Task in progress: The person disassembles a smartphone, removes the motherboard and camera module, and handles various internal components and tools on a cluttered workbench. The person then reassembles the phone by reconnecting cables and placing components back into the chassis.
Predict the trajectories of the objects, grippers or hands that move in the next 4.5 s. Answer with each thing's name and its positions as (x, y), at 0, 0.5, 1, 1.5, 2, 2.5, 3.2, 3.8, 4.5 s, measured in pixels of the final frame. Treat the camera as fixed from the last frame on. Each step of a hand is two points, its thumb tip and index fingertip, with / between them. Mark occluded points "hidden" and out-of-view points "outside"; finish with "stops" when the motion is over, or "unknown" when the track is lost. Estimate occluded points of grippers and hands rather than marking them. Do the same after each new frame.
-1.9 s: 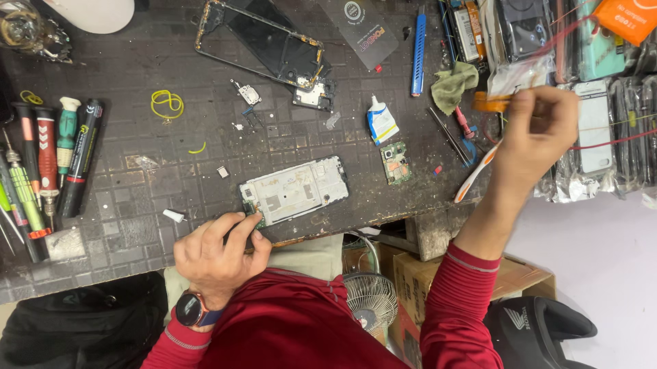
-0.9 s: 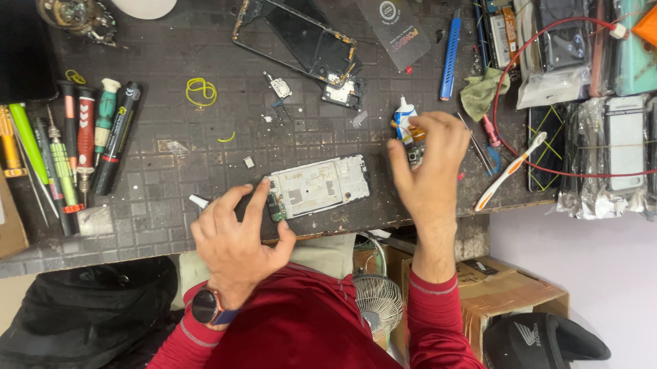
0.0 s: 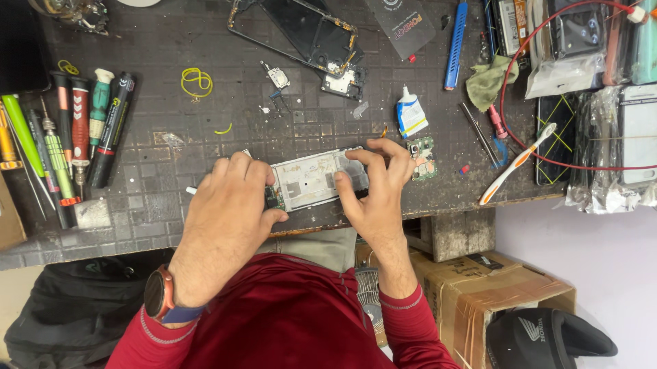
right hand: (339, 174)/(352, 154) (342, 175)/(353, 158) (325, 189)/(329, 181) (285, 210)/(288, 199) (289, 204)/(293, 196) (287, 204)/(295, 201) (292, 206)/(291, 189) (294, 216)/(284, 185) (296, 192)/(281, 185)

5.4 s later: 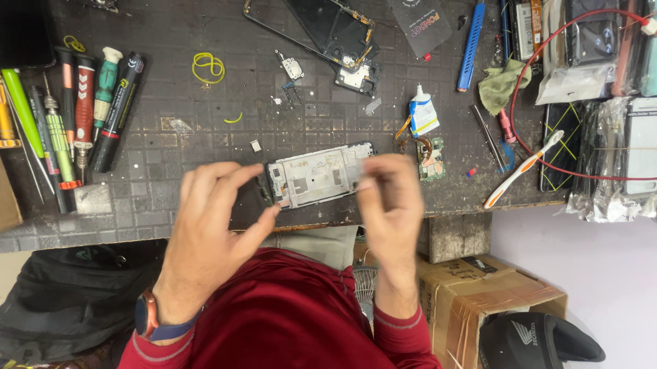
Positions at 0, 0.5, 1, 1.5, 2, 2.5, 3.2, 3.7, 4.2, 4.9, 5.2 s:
orange tape roll: (416, 150) (428, 162) (382, 206) (341, 225) (351, 224) (347, 224) (345, 238) (334, 231) (332, 221) (336, 217) (337, 219)
small green charging circuit board: (266, 189) (241, 162) stops
left hand: (274, 212)/(255, 168) (252, 178)/(230, 139) (309, 220)/(279, 169) (314, 233)/(307, 199) (313, 227)/(293, 194) (306, 223)/(315, 218) (309, 230)/(314, 228) (300, 221)/(305, 216) (293, 212)/(299, 203) (295, 209)/(302, 198) (308, 226)/(301, 199)
right hand: (363, 178)/(367, 163) (427, 155)/(437, 148) (384, 196)/(394, 185) (364, 225)/(361, 213) (382, 223)/(379, 212) (368, 221)/(369, 206) (343, 232)/(337, 218) (327, 219)/(328, 218) (322, 223)/(320, 213) (327, 212)/(334, 211) (331, 217)/(337, 214)

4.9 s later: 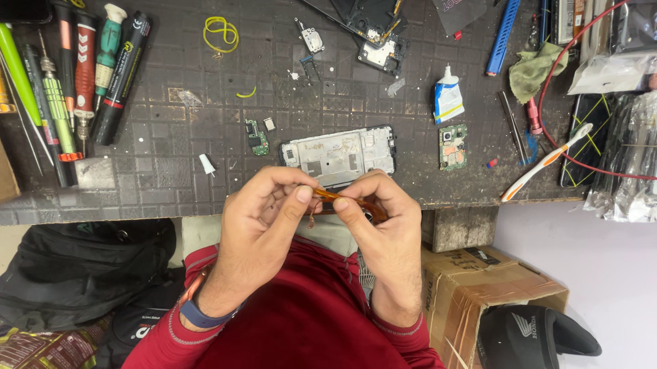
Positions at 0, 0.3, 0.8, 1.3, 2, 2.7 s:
orange tape roll: (350, 204) (350, 206) (360, 207) (379, 229) (369, 215) (370, 236)
left hand: (306, 193)/(313, 182) (319, 211)/(312, 183) (314, 226)/(305, 196) (328, 240)/(320, 210) (324, 235)/(328, 236) (321, 237)/(329, 224)
right hand: (338, 198)/(345, 198) (342, 203)/(348, 201) (355, 204)/(358, 197) (362, 212)/(381, 215) (359, 211)/(365, 210) (339, 226)/(348, 218)

